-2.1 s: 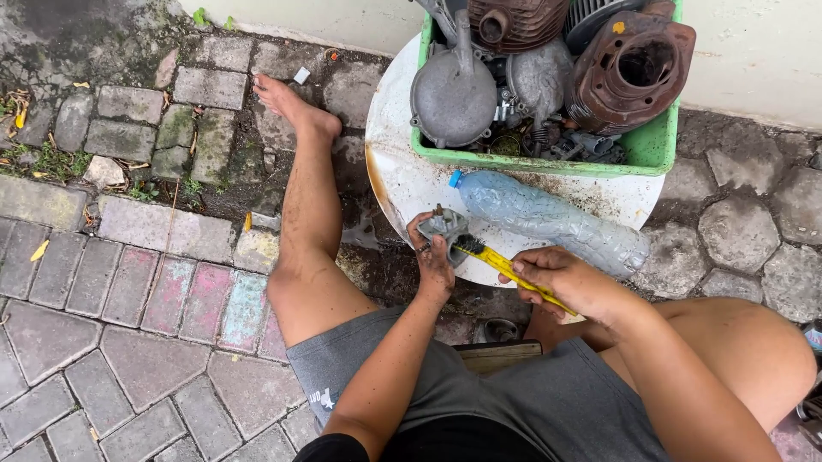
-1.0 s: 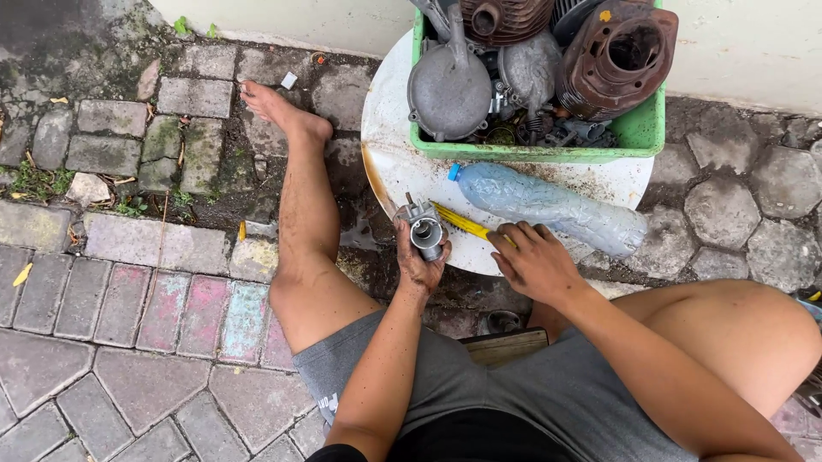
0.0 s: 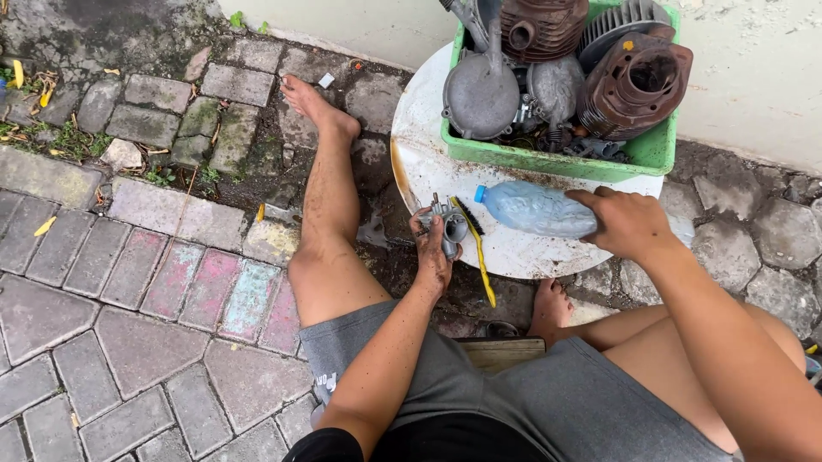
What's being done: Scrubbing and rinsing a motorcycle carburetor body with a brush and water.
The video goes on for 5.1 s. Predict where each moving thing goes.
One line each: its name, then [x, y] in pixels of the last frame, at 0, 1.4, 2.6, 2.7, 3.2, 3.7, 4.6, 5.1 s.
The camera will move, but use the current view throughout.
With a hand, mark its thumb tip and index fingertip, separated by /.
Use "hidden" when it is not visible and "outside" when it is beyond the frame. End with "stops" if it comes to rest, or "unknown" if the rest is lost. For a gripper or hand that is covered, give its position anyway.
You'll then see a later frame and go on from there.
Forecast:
grey metal carburetor body: [446, 223] [465, 219] [462, 217] [462, 216] [461, 211] [461, 203] stops
yellow scrub brush: [479, 253] [479, 253] [479, 253] [479, 253] [479, 253] [479, 253] [479, 253] [497, 252]
plastic water bottle with blue cap: [578, 216] [642, 203] [638, 204] [639, 206] [629, 204] [596, 208] [556, 183] [556, 183]
left hand: [433, 217]/[432, 210] [487, 238]/[452, 209] [488, 231]/[452, 194] [485, 232]/[449, 197] [484, 224]/[447, 192] [485, 217]/[444, 186] [479, 213]/[433, 185] [484, 215]/[444, 184]
right hand: [583, 238]/[570, 198] [662, 232]/[603, 177] [661, 224]/[607, 177] [660, 229]/[607, 180] [652, 221]/[597, 179] [628, 229]/[580, 185] [504, 234]/[502, 218] [499, 259]/[512, 260]

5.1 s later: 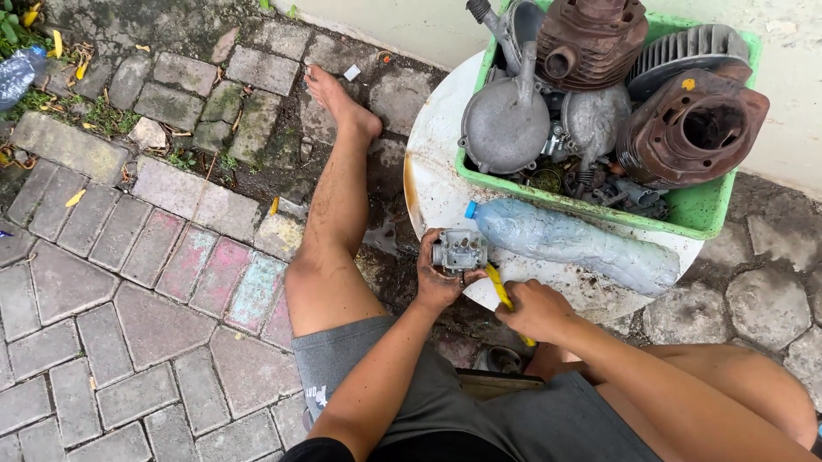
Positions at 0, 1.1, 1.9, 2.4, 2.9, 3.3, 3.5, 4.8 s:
grey metal carburetor body: [460, 250] [491, 267] [499, 271] [506, 274] [499, 270] [502, 275] [500, 264] [504, 281]
yellow scrub brush: [502, 294] [537, 277] [529, 272] [531, 267] [534, 274] [530, 272] [561, 258] [524, 286]
left hand: [486, 271]/[447, 232] [517, 284]/[479, 235] [520, 287]/[499, 253] [522, 290]/[497, 255] [518, 287]/[489, 252] [523, 292]/[497, 255] [521, 284]/[488, 244] [532, 304]/[493, 252]
right hand: [498, 315]/[514, 316] [571, 284]/[560, 276] [567, 282]/[553, 278] [566, 282]/[552, 278] [568, 285]/[555, 285] [566, 282]/[554, 278] [590, 280]/[574, 265] [557, 302]/[543, 281]

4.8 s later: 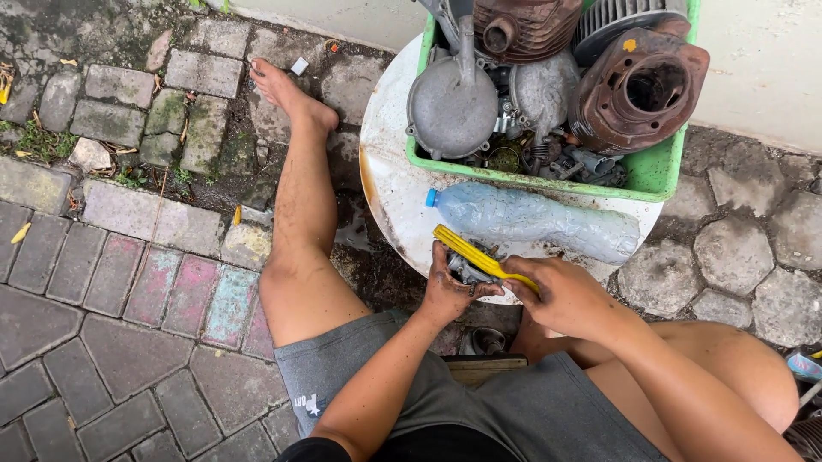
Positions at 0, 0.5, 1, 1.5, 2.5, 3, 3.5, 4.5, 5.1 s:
grey metal carburetor body: [469, 268] [479, 268] [472, 267] [469, 265] [480, 268] [466, 257] [455, 251] [477, 273] [459, 269]
yellow scrub brush: [495, 268] [501, 262] [510, 269] [513, 270] [507, 264] [514, 263] [521, 255] [518, 267] [511, 265]
left hand: [499, 288]/[454, 241] [504, 290]/[461, 242] [500, 288]/[458, 241] [501, 291]/[461, 241] [497, 291]/[458, 243] [495, 283]/[453, 236] [484, 283]/[439, 235] [471, 274]/[463, 240] [450, 262]/[451, 235]
right hand: [519, 285]/[504, 265] [524, 284]/[515, 260] [532, 289]/[516, 263] [539, 285]/[532, 266] [527, 279]/[522, 251] [536, 281]/[527, 254] [547, 269]/[535, 249] [527, 278]/[518, 258] [529, 268]/[522, 263]

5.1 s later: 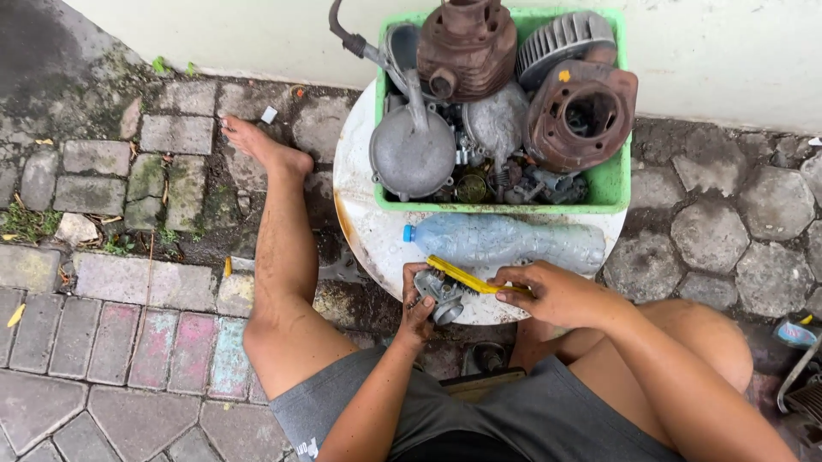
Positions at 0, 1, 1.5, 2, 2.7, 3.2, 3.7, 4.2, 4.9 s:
grey metal carburetor body: [439, 294] [422, 258] [433, 249] [434, 256] [425, 257] [419, 261] [433, 262] [417, 259] [450, 282]
yellow scrub brush: [483, 286] [476, 258] [480, 270] [478, 276] [490, 279] [473, 290] [477, 278] [479, 289] [504, 287]
left hand: [428, 290]/[427, 261] [406, 256]/[387, 248] [421, 236]/[400, 235] [419, 250]/[392, 250] [432, 256]/[406, 244] [436, 262]/[403, 263] [452, 264]/[417, 267] [428, 266]/[404, 259] [432, 279]/[440, 296]
right hand: [499, 288]/[493, 282] [502, 285]/[487, 286] [488, 291]/[484, 286] [492, 302]/[484, 295] [502, 301]/[494, 280] [481, 316]/[475, 295] [488, 300]/[482, 282] [495, 309]/[487, 295] [530, 296]/[509, 290]

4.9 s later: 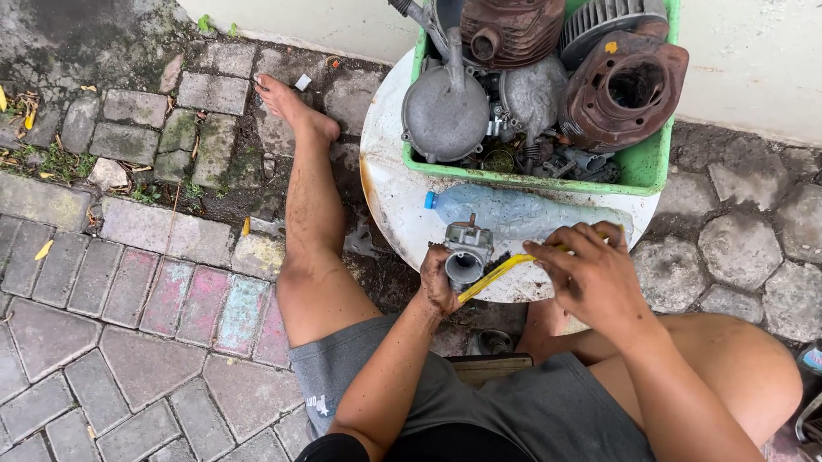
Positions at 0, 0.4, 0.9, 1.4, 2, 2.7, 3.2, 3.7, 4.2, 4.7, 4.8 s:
grey metal carburetor body: [467, 252] [476, 265] [458, 246] [452, 249] [451, 244] [459, 242] [448, 241] [442, 243] [445, 244] [402, 237] [367, 236]
yellow scrub brush: [524, 258] [536, 267] [549, 254] [490, 270] [493, 262] [504, 259] [488, 277] [480, 278] [493, 267] [476, 274] [485, 291]
left hand: [449, 246]/[455, 265] [467, 253]/[499, 245] [459, 249]/[475, 241] [451, 248]/[478, 231] [456, 244]/[473, 235] [466, 253]/[475, 256] [452, 252]/[474, 224] [450, 255]/[473, 236] [441, 254]/[460, 241] [403, 242]/[413, 238] [362, 244]/[375, 225]
right hand: [550, 270]/[528, 260] [562, 279]/[539, 265] [552, 274]/[539, 248] [505, 293]/[493, 286] [507, 281]/[498, 273] [511, 286]/[501, 276] [497, 301]/[487, 286] [491, 305]/[482, 288] [495, 293]/[485, 284] [492, 304]/[481, 292] [495, 307]/[482, 298]

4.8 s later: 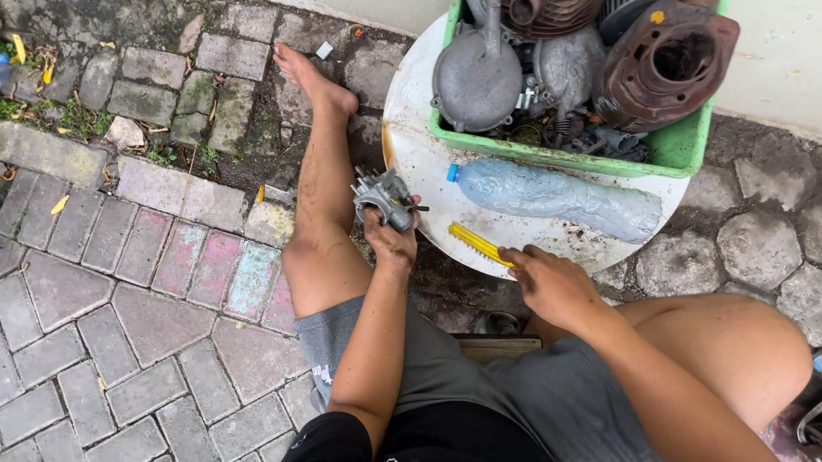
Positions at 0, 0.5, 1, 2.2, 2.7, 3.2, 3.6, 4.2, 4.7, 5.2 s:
grey metal carburetor body: [385, 199] [339, 201] [322, 202] [318, 207] [319, 209] [339, 208] [341, 207] [479, 222] [503, 225] [495, 226]
yellow scrub brush: [503, 258] [444, 221] [396, 199] [405, 186] [370, 211] [415, 231] [396, 251] [520, 227] [593, 203] [549, 216]
left hand: [381, 206]/[394, 188] [333, 210]/[346, 189] [317, 213]/[327, 187] [314, 220]/[322, 196] [312, 222]/[323, 200] [334, 219]/[346, 200] [338, 221]/[349, 197] [463, 215]/[493, 202] [498, 223]/[526, 222] [490, 217]/[515, 214]
right hand: [513, 273]/[500, 264] [465, 240]/[442, 230] [391, 217]/[393, 197] [401, 218]/[410, 189] [385, 250]/[380, 209] [414, 274]/[421, 238] [398, 276]/[403, 253] [550, 251]/[527, 222] [608, 228]/[578, 213] [578, 238]/[547, 226]

